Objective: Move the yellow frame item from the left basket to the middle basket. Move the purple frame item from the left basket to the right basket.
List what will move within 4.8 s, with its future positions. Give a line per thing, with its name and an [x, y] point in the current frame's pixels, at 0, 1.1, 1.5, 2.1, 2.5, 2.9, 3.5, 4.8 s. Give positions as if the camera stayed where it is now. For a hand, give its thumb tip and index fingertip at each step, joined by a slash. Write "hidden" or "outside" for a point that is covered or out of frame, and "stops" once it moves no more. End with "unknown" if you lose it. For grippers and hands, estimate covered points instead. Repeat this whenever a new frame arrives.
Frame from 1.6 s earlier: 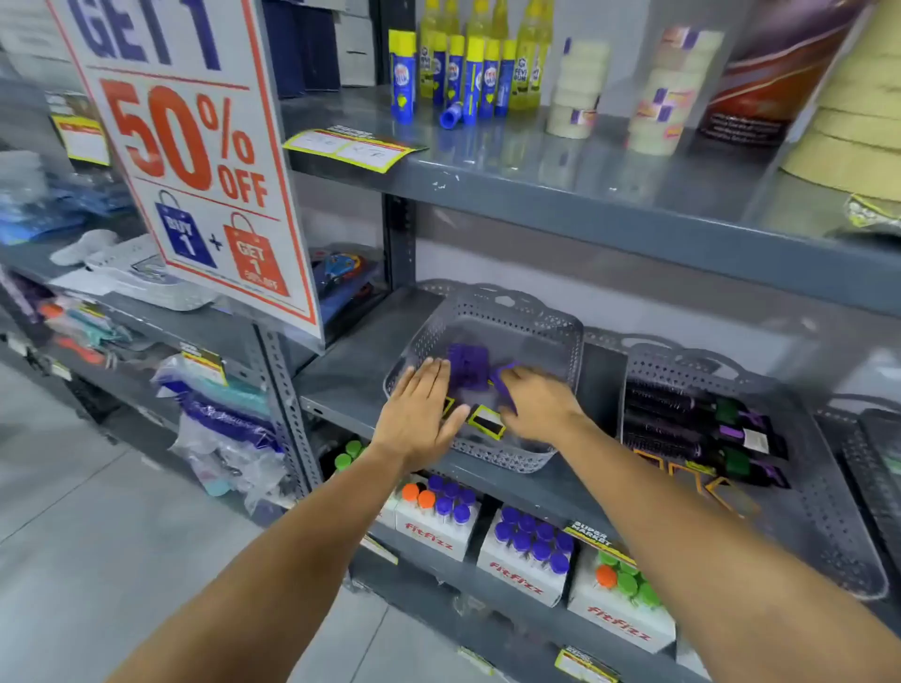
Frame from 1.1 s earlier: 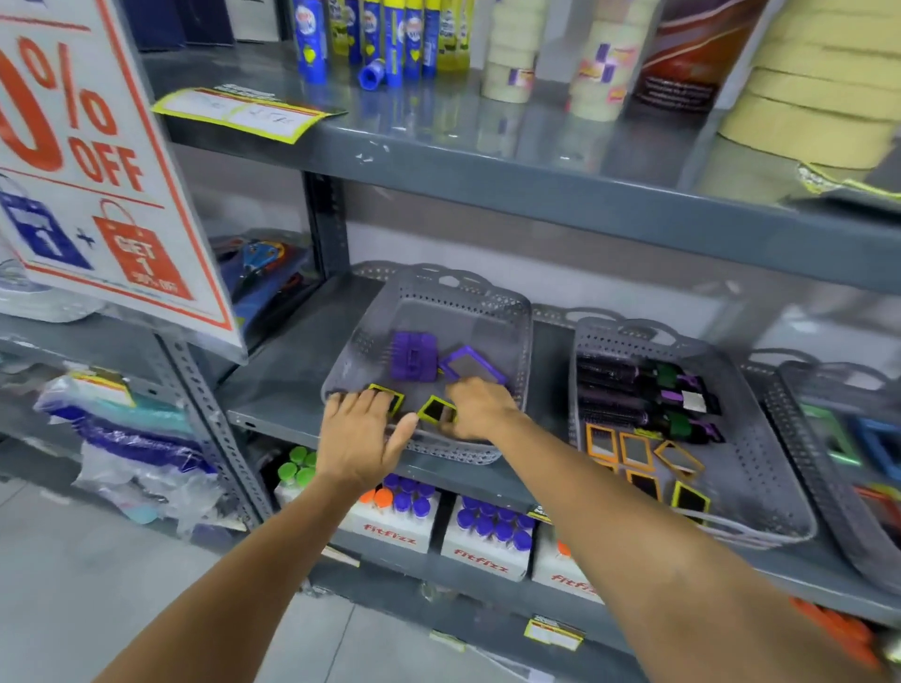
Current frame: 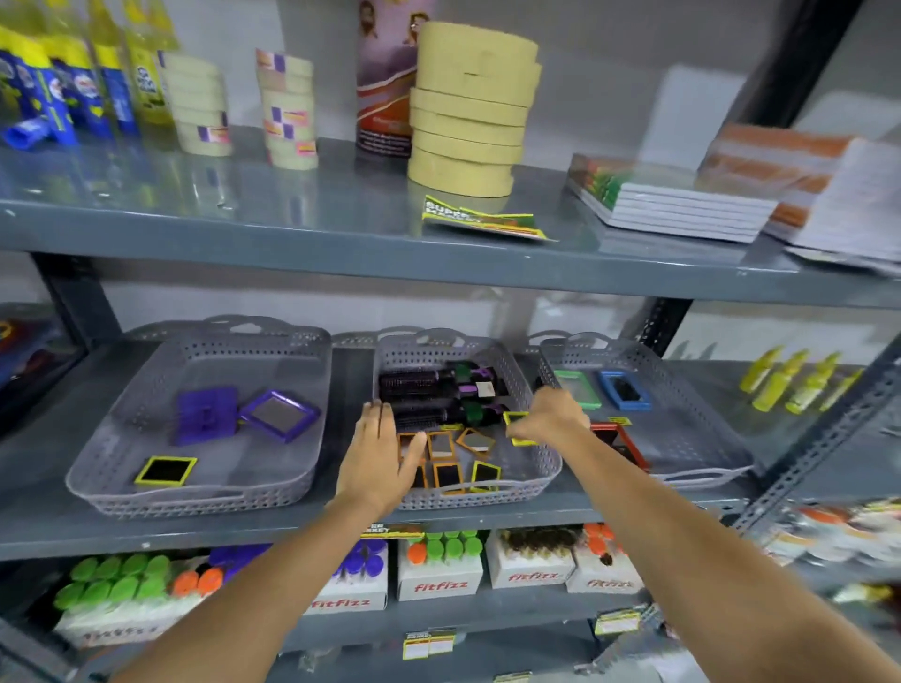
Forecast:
small yellow-framed mirror: [520, 427] [514, 473] stops
small yellow-framed mirror: [166, 470] [166, 470] [166, 470] [149, 467] [203, 415] [428, 363] [499, 430] hidden
left hand: [419, 432]/[382, 401] [365, 409]/[318, 374] [131, 416]/[95, 409] [96, 454]/[79, 437] [160, 435]/[125, 432] [391, 408]/[358, 380] [424, 427]/[392, 396] [169, 420]/[114, 400]
right hand: [512, 436]/[534, 427] [449, 425]/[470, 415] [215, 419]/[256, 402] [156, 481]/[181, 463] [199, 430]/[234, 413] [419, 371]/[447, 368] [500, 437]/[508, 424] [259, 382]/[296, 376]

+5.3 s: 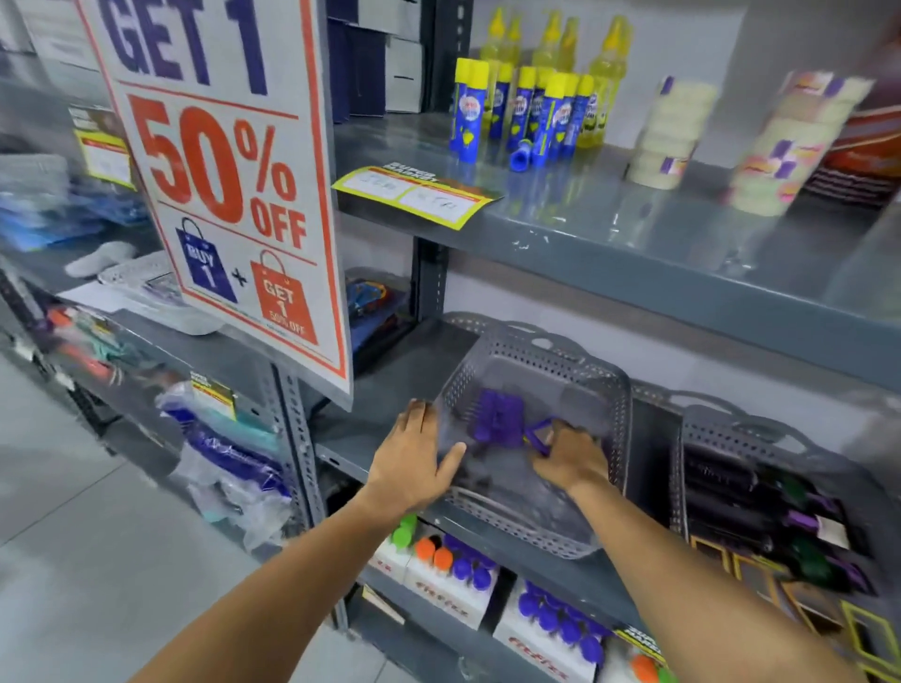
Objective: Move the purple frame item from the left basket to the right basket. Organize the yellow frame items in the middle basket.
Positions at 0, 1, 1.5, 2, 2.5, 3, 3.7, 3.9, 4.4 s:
purple-framed mirror: [541, 437] outside outside outside outside hidden hidden hidden hidden
purple-framed mirror: [498, 418] [498, 418] [498, 418] [498, 418] [498, 418] [498, 418] [498, 412] [495, 413] [515, 399]
left hand: [464, 441]/[427, 406] outside/[811, 512] outside outside outside [597, 478]/[541, 441] [455, 448]/[427, 414] [455, 447]/[429, 412] [460, 445]/[424, 419]
right hand: [530, 452]/[547, 441] outside outside outside outside [695, 457]/[729, 468] [476, 423]/[516, 419] [463, 431]/[499, 415] [543, 400]/[543, 410]

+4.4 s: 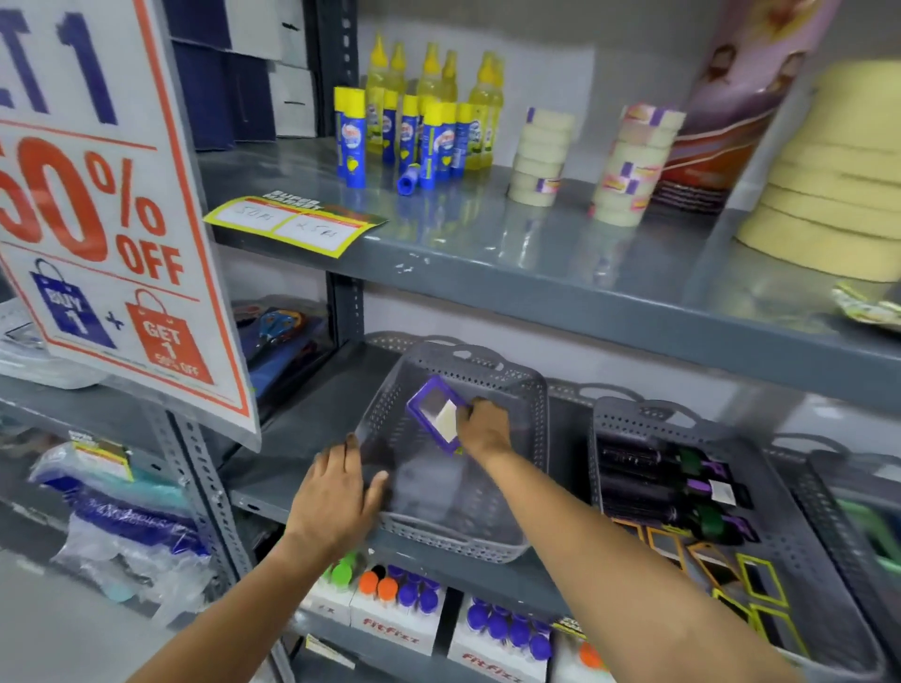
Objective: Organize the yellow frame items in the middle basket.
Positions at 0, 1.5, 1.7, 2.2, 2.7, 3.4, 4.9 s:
purple-framed mirror: [439, 413] outside outside outside stops
left hand: [383, 467]/[346, 446] outside outside outside/[872, 538] [655, 523]/[619, 475] [643, 515]/[612, 469] [651, 520]/[617, 472]
right hand: [464, 410]/[466, 420] outside outside outside [745, 571]/[729, 562] [722, 577]/[722, 579] [772, 585]/[754, 556]

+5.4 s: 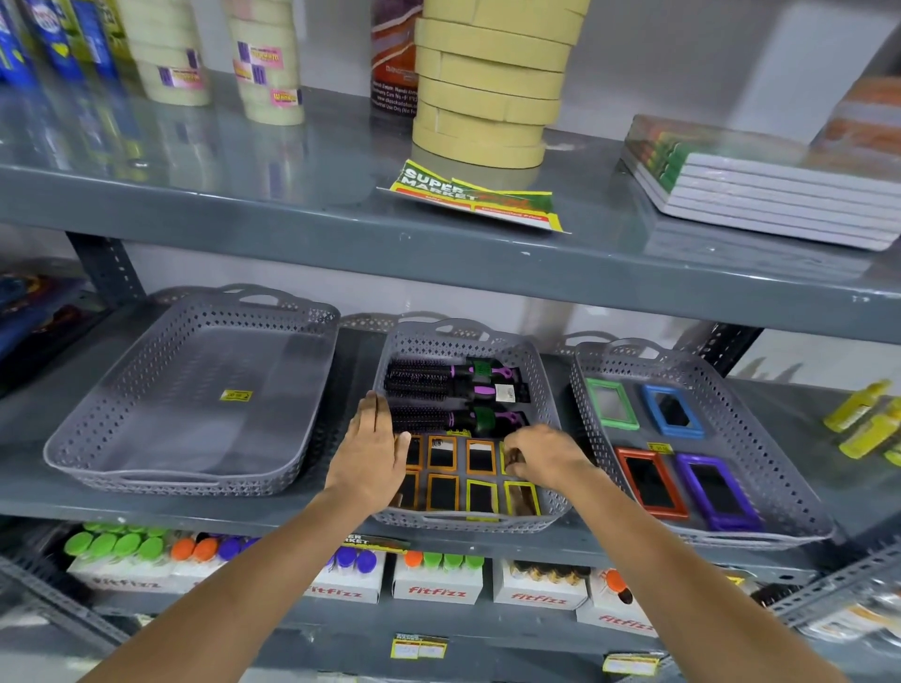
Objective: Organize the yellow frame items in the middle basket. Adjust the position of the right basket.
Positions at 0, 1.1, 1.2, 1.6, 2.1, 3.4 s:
left hand: [405, 428]/[379, 388] [404, 428]/[381, 391] [404, 428]/[381, 391] [396, 422]/[376, 393] [380, 420]/[372, 394] [628, 461]/[600, 429]
right hand: [509, 468]/[507, 455] [487, 505]/[487, 483] [490, 505]/[487, 485] [526, 424]/[531, 410] [560, 440]/[562, 409] [801, 487]/[782, 461]

